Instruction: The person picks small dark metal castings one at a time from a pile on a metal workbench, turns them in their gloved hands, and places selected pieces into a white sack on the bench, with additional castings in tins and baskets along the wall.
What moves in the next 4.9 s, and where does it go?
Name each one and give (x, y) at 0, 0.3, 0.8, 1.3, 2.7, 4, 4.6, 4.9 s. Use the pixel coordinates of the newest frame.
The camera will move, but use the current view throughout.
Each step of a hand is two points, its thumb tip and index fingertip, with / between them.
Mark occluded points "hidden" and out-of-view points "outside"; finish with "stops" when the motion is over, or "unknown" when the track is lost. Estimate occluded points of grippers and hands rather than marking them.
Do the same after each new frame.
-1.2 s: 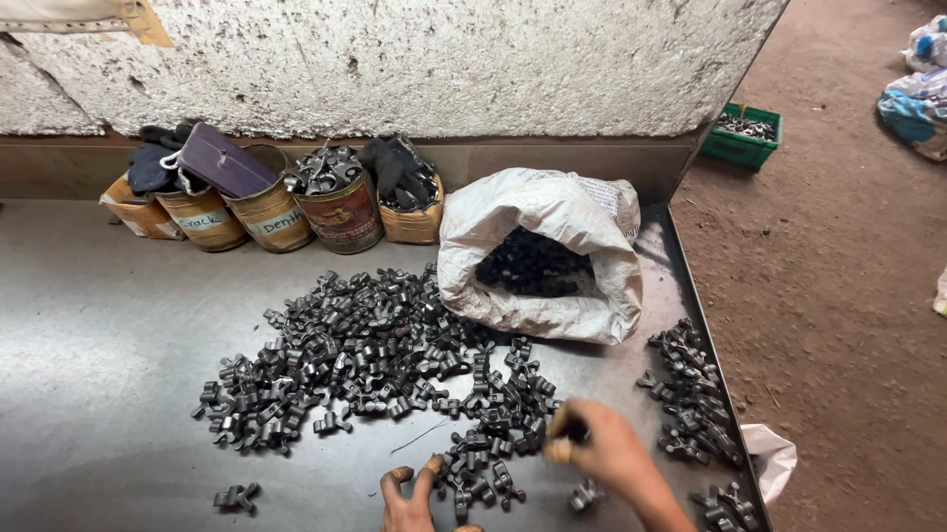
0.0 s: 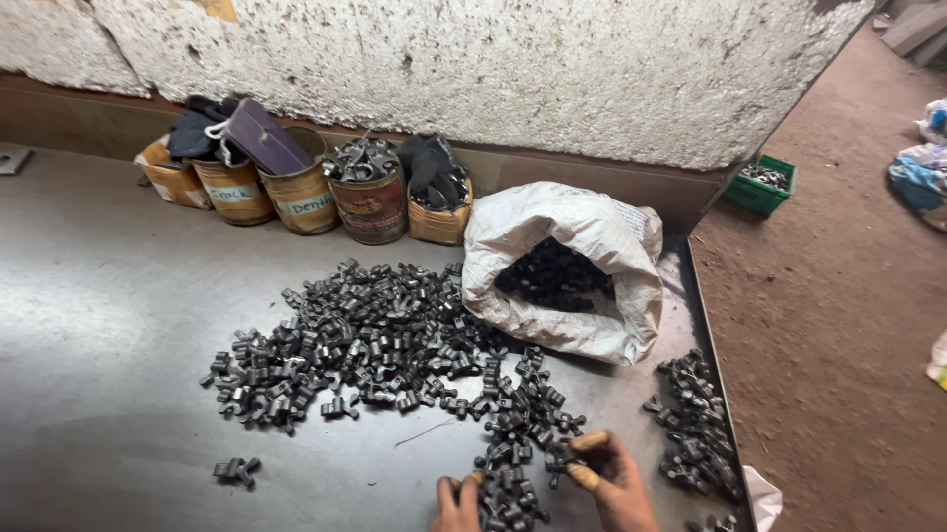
handful of dark metal castings: (512, 494) (567, 490) (566, 504) (563, 507) (537, 495) (568, 508) (568, 517) (566, 516)
left hand: (495, 492)/(487, 455) (557, 516)/(541, 459) (566, 507)/(552, 466) (562, 509)/(549, 472) (519, 522)/(509, 462) (575, 510)/(560, 479) (565, 531)/(554, 508) (566, 531)/(553, 508)
right hand: (570, 463)/(578, 440) (599, 483)/(590, 453) (598, 473)/(580, 458) (593, 481)/(573, 472) (584, 487)/(581, 463) (594, 477)/(570, 465) (601, 491)/(579, 485) (599, 495)/(572, 488)

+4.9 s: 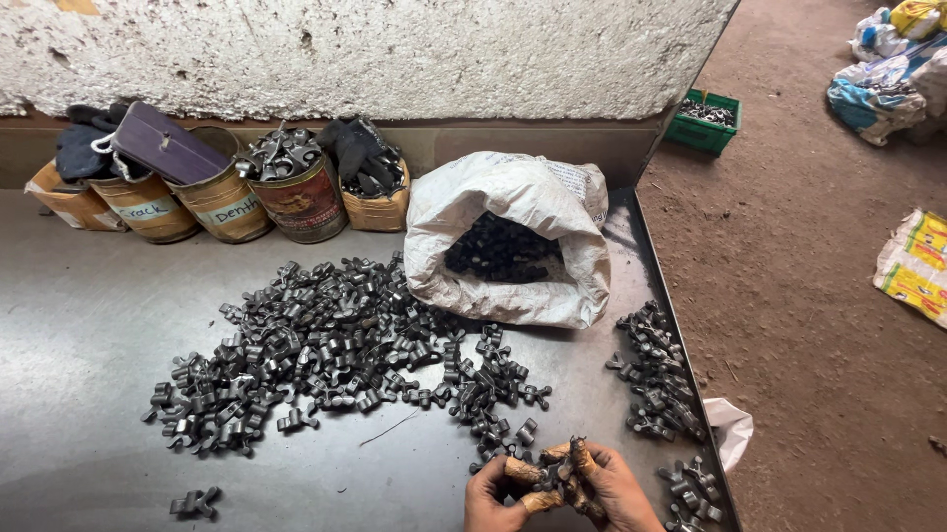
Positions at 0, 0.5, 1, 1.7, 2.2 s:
handful of dark metal castings: (552, 477) (527, 472) (542, 490) stops
left hand: (552, 492)/(538, 472) (507, 423)/(497, 407) (515, 473)/(513, 440) (544, 505)/(535, 479) (533, 507)/(522, 483)
right hand: (580, 452)/(555, 449) (565, 490)/(554, 447) (573, 510)/(575, 472) (569, 490)/(546, 463) (552, 508)/(547, 483)

